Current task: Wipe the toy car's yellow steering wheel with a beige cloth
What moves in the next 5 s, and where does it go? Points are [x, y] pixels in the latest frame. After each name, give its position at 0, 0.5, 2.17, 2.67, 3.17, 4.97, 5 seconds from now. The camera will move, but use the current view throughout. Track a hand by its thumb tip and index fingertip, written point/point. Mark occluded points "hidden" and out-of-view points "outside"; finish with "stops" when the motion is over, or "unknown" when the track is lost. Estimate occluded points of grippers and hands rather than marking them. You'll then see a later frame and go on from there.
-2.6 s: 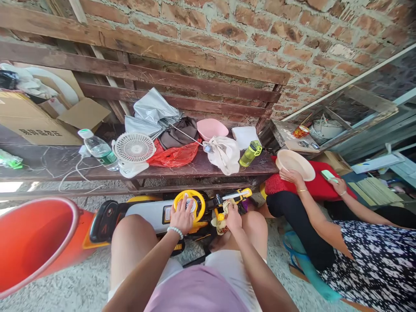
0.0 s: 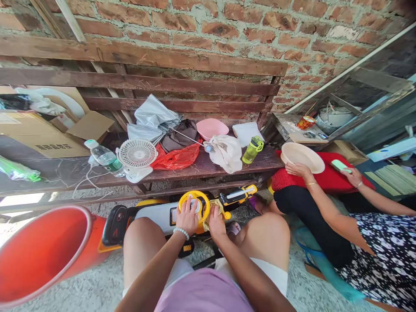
beige cloth: [216, 209] [208, 226] [191, 240] hidden hidden [206, 197] [206, 197]
right hand: [210, 218]/[211, 205] [214, 225]/[213, 214] [198, 240]/[192, 227] unknown

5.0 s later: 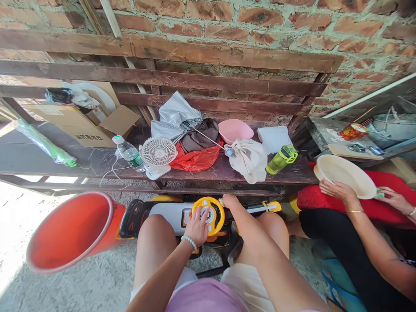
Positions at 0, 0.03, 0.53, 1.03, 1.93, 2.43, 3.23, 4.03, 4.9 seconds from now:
beige cloth: [221, 203] [221, 203] [232, 201] [249, 201] [248, 203] [255, 201] [216, 199] [211, 199] [215, 217]
left hand: [205, 224]/[208, 209] [205, 224]/[208, 209] [205, 223]/[208, 208] [206, 222]/[209, 208] [205, 222]/[209, 208] [205, 222]/[209, 208] [206, 223]/[210, 208] [205, 224]/[206, 210] [199, 244]/[202, 219]

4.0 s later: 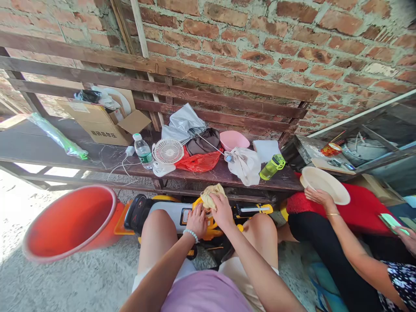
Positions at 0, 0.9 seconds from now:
beige cloth: [212, 195] [214, 213]
left hand: [205, 219]/[206, 208] [198, 238]/[201, 215]
right hand: [215, 208]/[209, 196] [217, 228]/[214, 220]

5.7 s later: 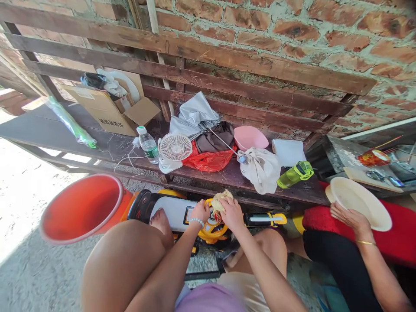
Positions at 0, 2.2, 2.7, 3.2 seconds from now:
beige cloth: [221, 202] [214, 218] [222, 208] [217, 208]

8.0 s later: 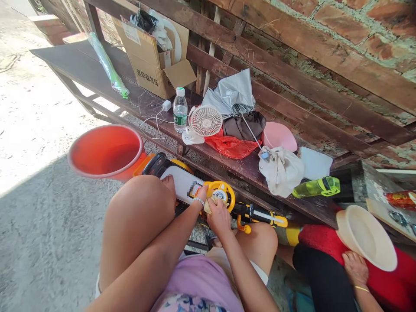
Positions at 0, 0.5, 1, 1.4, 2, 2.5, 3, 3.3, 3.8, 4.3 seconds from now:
beige cloth: [211, 205] [230, 205] [220, 187] [224, 198] [220, 211] [221, 189] [221, 204] [221, 193] [222, 204] [226, 199]
right hand: [211, 213]/[209, 200] [234, 203]/[233, 195] [217, 187]/[211, 179] [230, 200]/[231, 190] [222, 218]/[219, 206] [225, 188]/[226, 180] [222, 211]/[219, 202] [225, 190]/[223, 181] [223, 211]/[220, 200] [231, 199]/[232, 187]

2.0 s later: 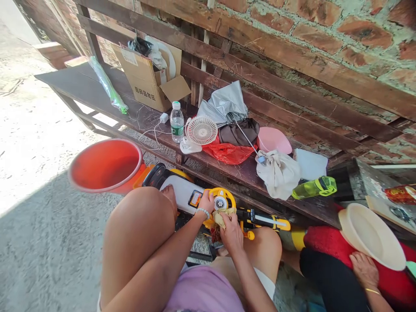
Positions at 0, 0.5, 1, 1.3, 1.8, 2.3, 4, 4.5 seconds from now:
beige cloth: [222, 218] [222, 195] [222, 211] [222, 199] [223, 211] [227, 205] [219, 213] [227, 196]
right hand: [225, 225]/[221, 213] [226, 194]/[226, 185] [224, 217]/[220, 208] [226, 196]/[223, 187] [225, 218]/[222, 206] [232, 205]/[233, 193] [220, 228]/[212, 213] [226, 201]/[223, 190]

